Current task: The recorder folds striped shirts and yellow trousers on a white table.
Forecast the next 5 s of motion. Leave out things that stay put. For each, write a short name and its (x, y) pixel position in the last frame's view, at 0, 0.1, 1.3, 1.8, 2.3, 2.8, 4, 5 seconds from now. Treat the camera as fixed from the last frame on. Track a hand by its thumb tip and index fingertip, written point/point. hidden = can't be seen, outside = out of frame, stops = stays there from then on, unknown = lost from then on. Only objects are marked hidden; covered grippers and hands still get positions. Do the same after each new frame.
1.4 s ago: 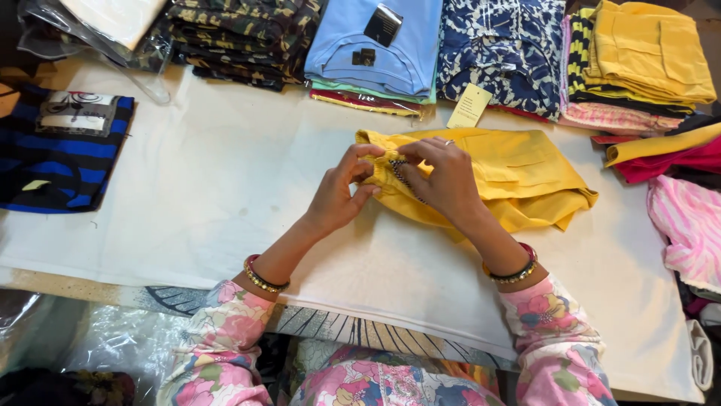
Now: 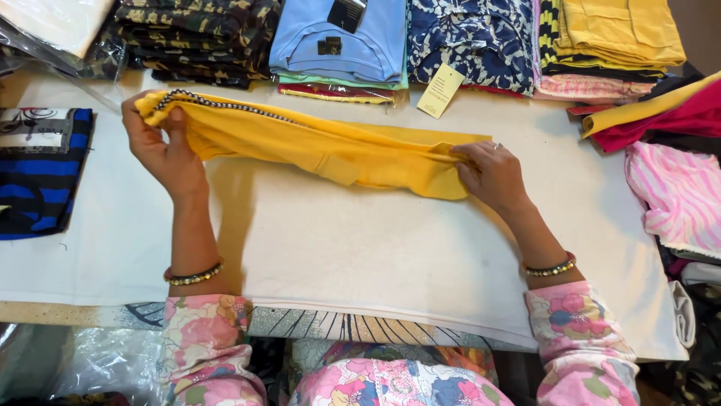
yellow cargo trousers: (321, 149) (321, 152) (277, 152) (278, 150) (281, 151) (319, 149) (403, 155) (424, 153)
left hand: (180, 102)/(164, 99) (177, 103)/(160, 100) (104, 115)/(75, 104) (100, 118)/(67, 108) (98, 119)/(68, 107) (130, 117)/(117, 106) (241, 129)/(234, 120) (280, 177)/(292, 174)
right hand: (459, 162)/(455, 149) (459, 169)/(456, 155) (450, 185)/(441, 174) (454, 178)/(437, 163) (467, 163)/(468, 152) (535, 140)/(542, 136) (601, 135)/(612, 133) (576, 205)/(579, 197)

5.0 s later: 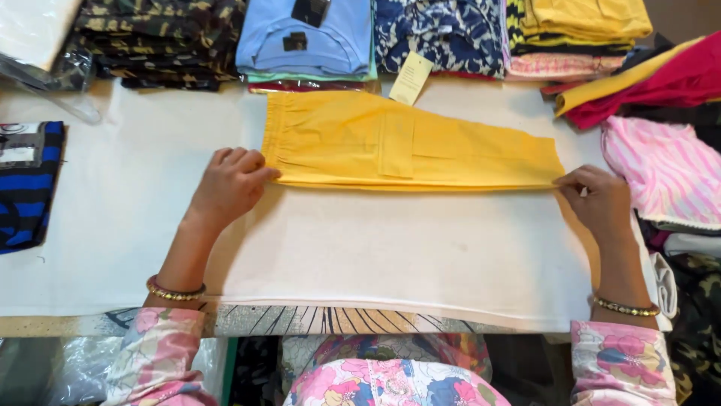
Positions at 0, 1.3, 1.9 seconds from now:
yellow cargo trousers: (403, 144) (405, 176) (402, 173)
left hand: (259, 178)/(272, 175) (356, 193)/(349, 148) (373, 168)/(369, 149)
right hand: (560, 187)/(562, 179) (518, 181)/(542, 146) (528, 188)/(548, 164)

